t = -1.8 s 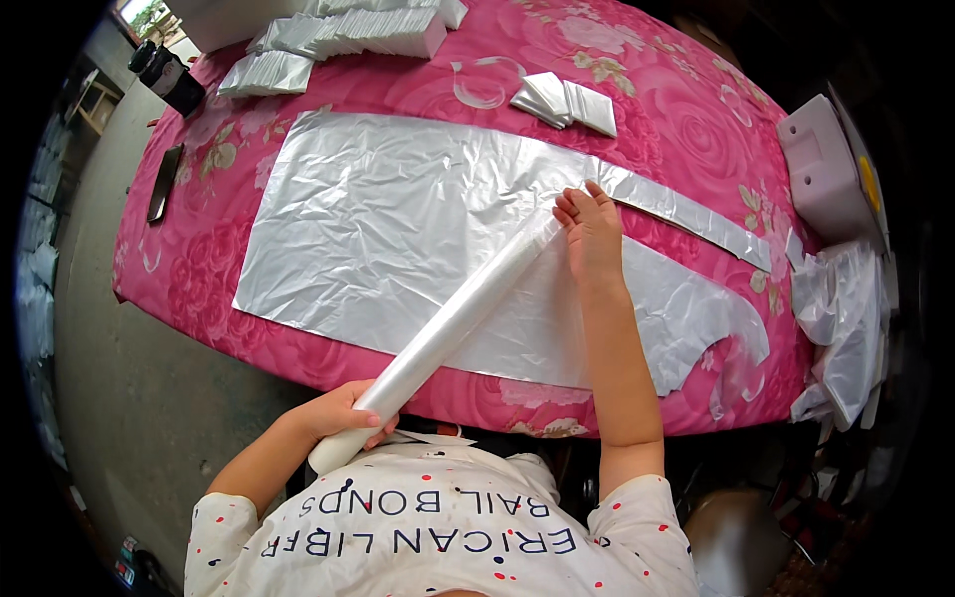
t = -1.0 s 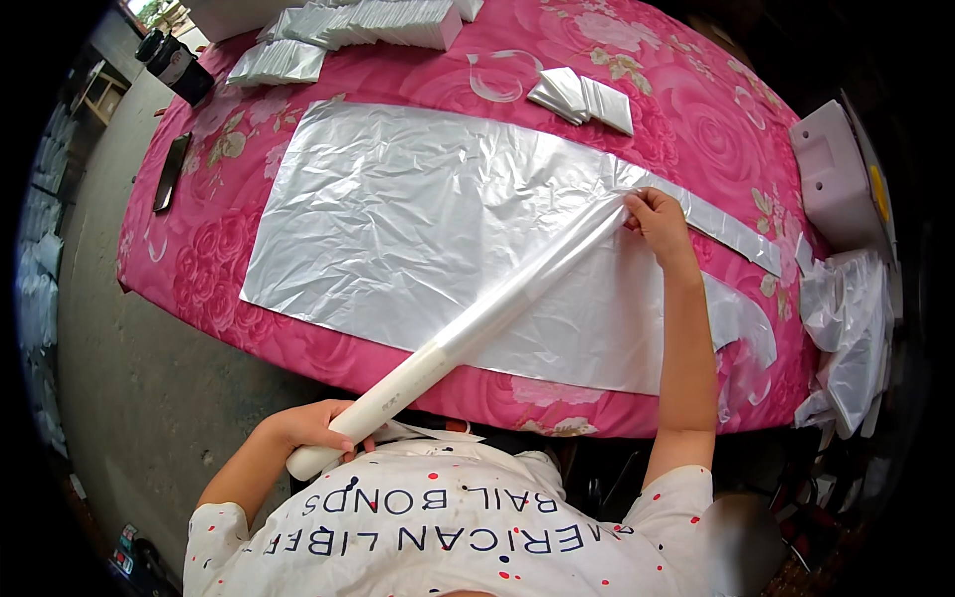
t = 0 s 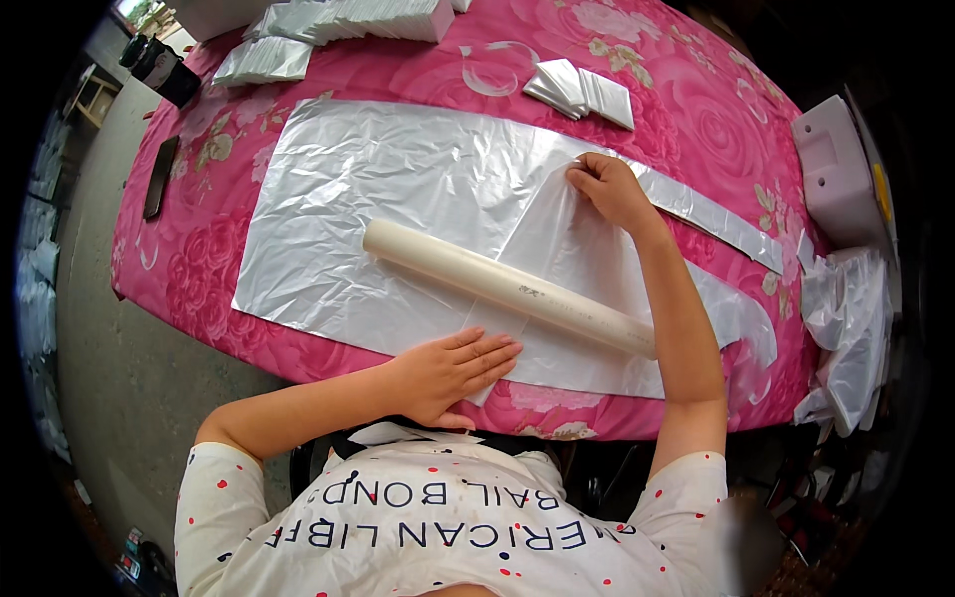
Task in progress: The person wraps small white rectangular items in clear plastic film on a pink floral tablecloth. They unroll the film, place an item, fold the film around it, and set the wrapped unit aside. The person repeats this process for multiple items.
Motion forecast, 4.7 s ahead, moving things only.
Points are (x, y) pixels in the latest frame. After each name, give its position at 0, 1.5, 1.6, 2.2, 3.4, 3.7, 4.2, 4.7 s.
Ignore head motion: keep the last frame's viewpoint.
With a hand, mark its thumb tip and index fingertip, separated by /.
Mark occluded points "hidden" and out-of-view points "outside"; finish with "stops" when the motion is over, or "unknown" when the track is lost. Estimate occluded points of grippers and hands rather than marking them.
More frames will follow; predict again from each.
white plastic tube: (519, 293) (543, 179) stops
thin translucent plastic apron: (522, 261) (510, 289) (509, 288) (504, 313) (517, 268) (519, 265) (513, 315) (519, 280)
left hand: (480, 427)/(512, 361) (467, 427)/(512, 396) (465, 424)/(509, 397) (471, 376)/(507, 334) (502, 342)/(513, 284) (491, 318)/(499, 301) (475, 379)/(502, 339) (494, 294)/(485, 244)
right hand: (571, 175)/(571, 174) (563, 209)/(544, 170) (563, 219)/(544, 179) (529, 349)/(512, 325) (535, 309)/(532, 269) (550, 288)/(533, 256) (537, 334)/(520, 321) (538, 291)/(538, 302)

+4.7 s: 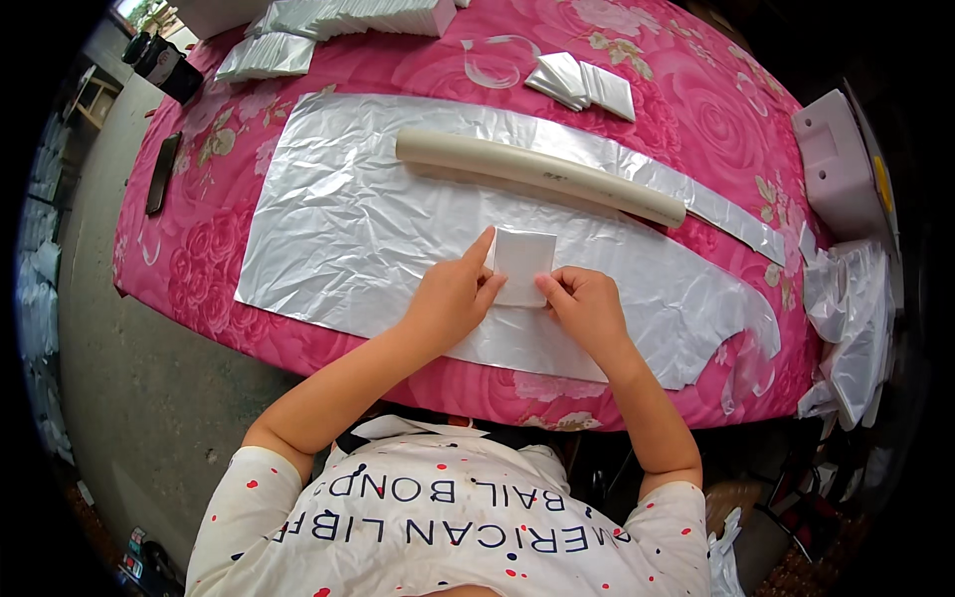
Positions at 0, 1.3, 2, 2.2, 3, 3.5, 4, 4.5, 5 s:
white plastic tube: (548, 172) (548, 172) (548, 172) (548, 172) (548, 172) (554, 198) (564, 293) (580, 308) (590, 302)
thin translucent plastic apron: (522, 269) (514, 278) (432, 317) (376, 376) (626, 97) stops
thin translucent plastic apron: (449, 239) (449, 239) (449, 239) (449, 239) (449, 239) (449, 239) (449, 239) (523, 245) (522, 245)
left hand: (498, 284)/(488, 234) (545, 338)/(530, 242) (377, 404)/(392, 403) (372, 408)/(383, 407) (397, 388)/(404, 367) (435, 378)/(447, 356) (562, 358)/(582, 293) (576, 378)/(607, 319) (592, 330)/(597, 308)
right hand: (542, 281)/(542, 292) (550, 304)/(566, 300) (380, 338)/(390, 273) (340, 410)/(328, 359) (623, 108)/(640, 112) (605, 275)/(621, 232) (664, 317)/(685, 283) (755, 339)/(759, 335) (599, 366)/(611, 346)

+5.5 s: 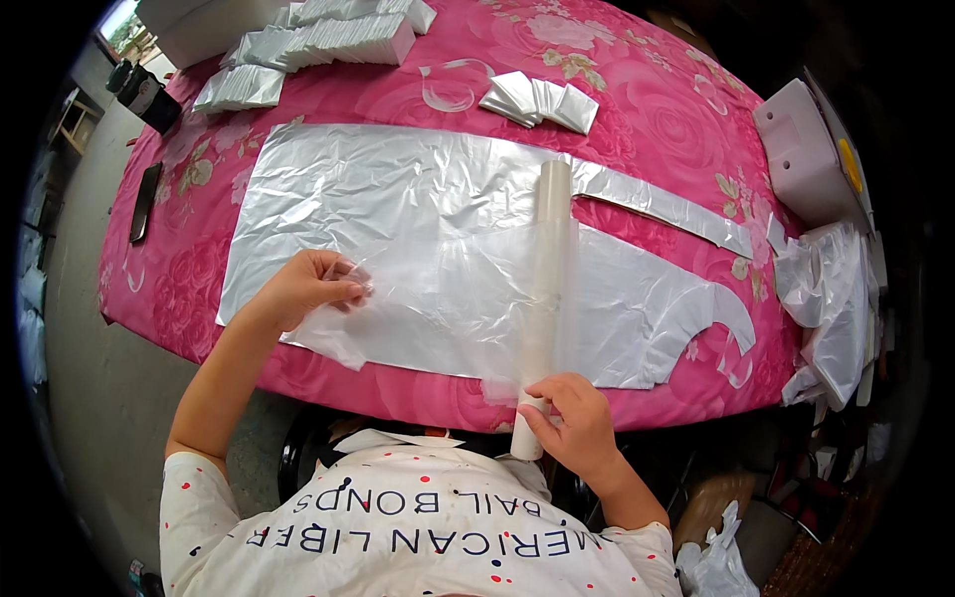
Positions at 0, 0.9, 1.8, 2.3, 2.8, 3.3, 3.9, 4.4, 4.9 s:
white plastic tube: (545, 309) (547, 312) (546, 312) (540, 309) (542, 307) (542, 307) (542, 307) (542, 305) (530, 296)
left hand: (363, 294)/(368, 285) (347, 263)/(346, 261) (519, 329)/(531, 280) (513, 335)/(521, 280) (512, 333)/(520, 281) (513, 335)/(521, 282) (529, 338)/(526, 281) (513, 189)/(519, 177) (485, 164)/(497, 176)
right hand: (519, 410)/(531, 391) (750, 343)/(746, 345) (521, 428)/(538, 430) (537, 327)/(558, 341) (593, 170)/(576, 172) (762, 191)/(754, 173) (321, 251)/(328, 210) (547, 324)/(557, 272) (539, 355)/(535, 296)

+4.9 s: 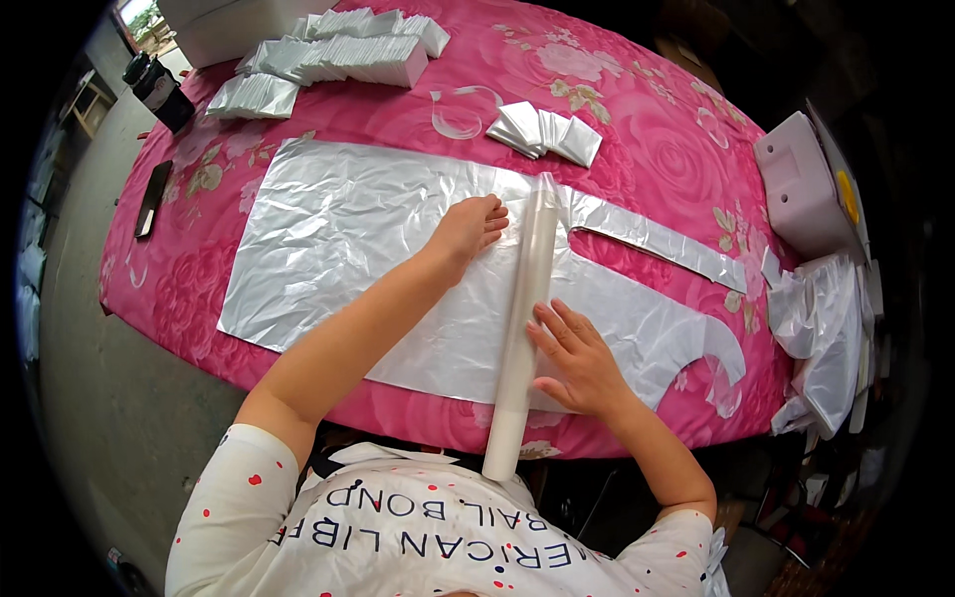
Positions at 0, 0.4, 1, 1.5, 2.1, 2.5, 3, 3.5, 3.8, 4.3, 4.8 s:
white plastic tube: (524, 324) (380, 302) (262, 245) (284, 260) (375, 252) (389, 264) (381, 381) (378, 395) (370, 409) (403, 437) (441, 311)
thin translucent plastic apron: (440, 284) (375, 272) (271, 219) (287, 216) (383, 212) (406, 208) (413, 339) (405, 361) (440, 333) (508, 285) (495, 269)
left hand: (487, 192)/(498, 204) (269, 224)/(293, 217) (265, 368)/(226, 336) (268, 396)/(314, 365) (375, 403)/(389, 370) (364, 339)/(383, 341) (342, 439)/(362, 448) (351, 450)/(362, 453) (344, 460)/(355, 452) (299, 469)/(317, 444) (425, 392)/(445, 352)
right hand: (529, 381)/(528, 324) (329, 423)/(302, 371) (232, 285)/(228, 253) (260, 230)/(282, 203) (343, 251)/(354, 226) (342, 299)/(365, 272) (523, 215)/(517, 217) (475, 279)/(483, 287) (524, 248)/(530, 257) (592, 206)/(589, 213) (537, 202)/(539, 208)

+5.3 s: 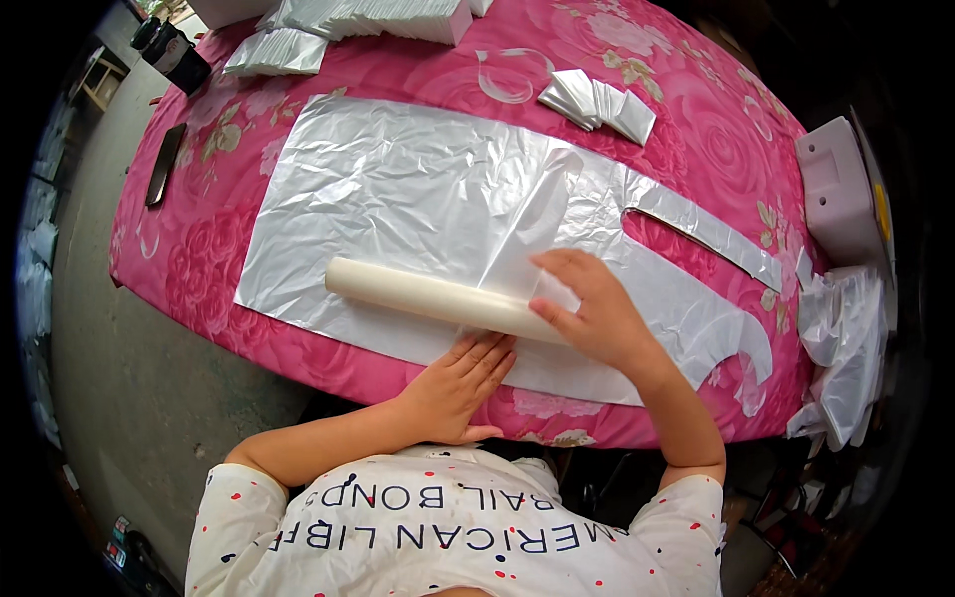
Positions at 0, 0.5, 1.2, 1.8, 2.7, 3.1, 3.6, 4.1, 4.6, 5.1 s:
white plastic tube: (480, 309) (621, 211) (493, 162) stops
thin translucent plastic apron: (510, 272) (512, 273) (511, 285) (511, 303) (527, 254) (525, 252) (523, 252) (519, 301) (526, 295) (524, 286)
left hand: (504, 433)/(508, 353) (485, 432)/(514, 360) (490, 440)/(523, 384) (458, 397)/(480, 389) (508, 318)/(502, 250) (521, 346)/(511, 272) (490, 304)/(501, 282) (488, 367)/(502, 338) (492, 326)/(503, 279) (511, 304)/(500, 224)
right hand: (542, 295)/(542, 254) (642, 264)/(655, 227) (529, 177)/(516, 143) (526, 353)/(497, 320) (536, 274)/(535, 291) (532, 286)/(541, 279) (538, 294)/(529, 258) (541, 321)/(526, 303) (541, 323)/(539, 317) (539, 295)/(541, 311)

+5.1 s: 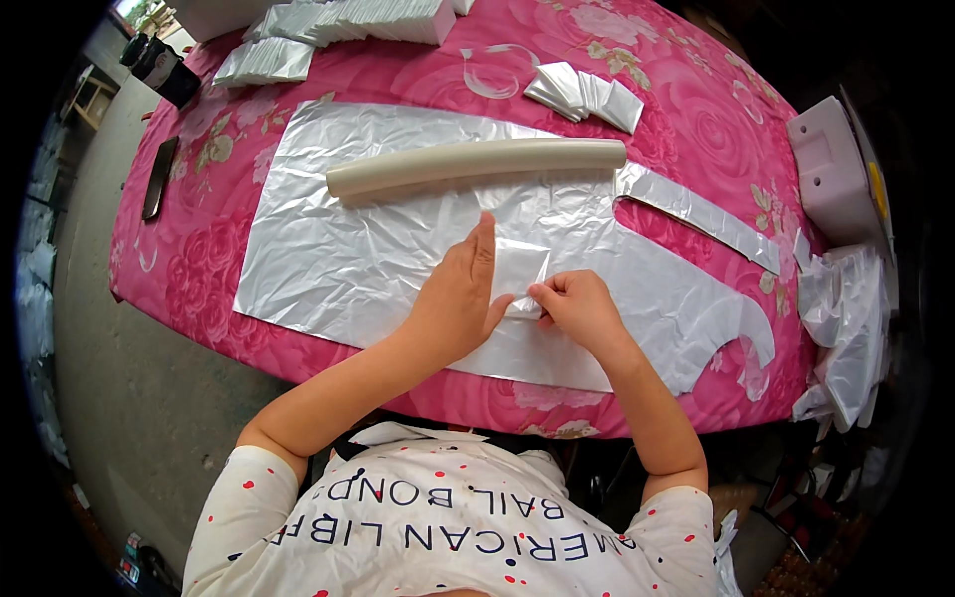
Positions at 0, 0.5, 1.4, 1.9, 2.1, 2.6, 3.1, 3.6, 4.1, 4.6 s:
white plastic tube: (477, 158) (477, 158) (477, 158) (477, 158) (477, 158) (477, 158) (519, 189) (548, 290) (575, 297) (581, 298)
thin translucent plastic apron: (518, 279) (519, 282) (418, 353) (419, 339) (573, 138) (637, 114) stops
thin translucent plastic apron: (445, 245) (445, 245) (445, 245) (445, 245) (445, 245) (445, 245) (445, 245) (445, 245) (502, 246) (520, 250)
left hand: (506, 299)/(491, 219) (535, 334)/(522, 246) (379, 409)/(395, 412) (383, 380)/(378, 343) (398, 387)/(392, 346) (411, 384)/(413, 349) (476, 368)/(495, 339) (548, 359)/(557, 276) (579, 360)/(591, 297) (584, 359)/(597, 301)
right hand: (534, 288)/(538, 304) (532, 294)/(539, 304) (377, 365)/(376, 309) (447, 333)/(450, 326) (592, 148)/(590, 146) (612, 125)/(634, 112) (600, 235)/(614, 208) (612, 333)/(631, 292) (748, 337)/(753, 327) (748, 333)/(756, 328)

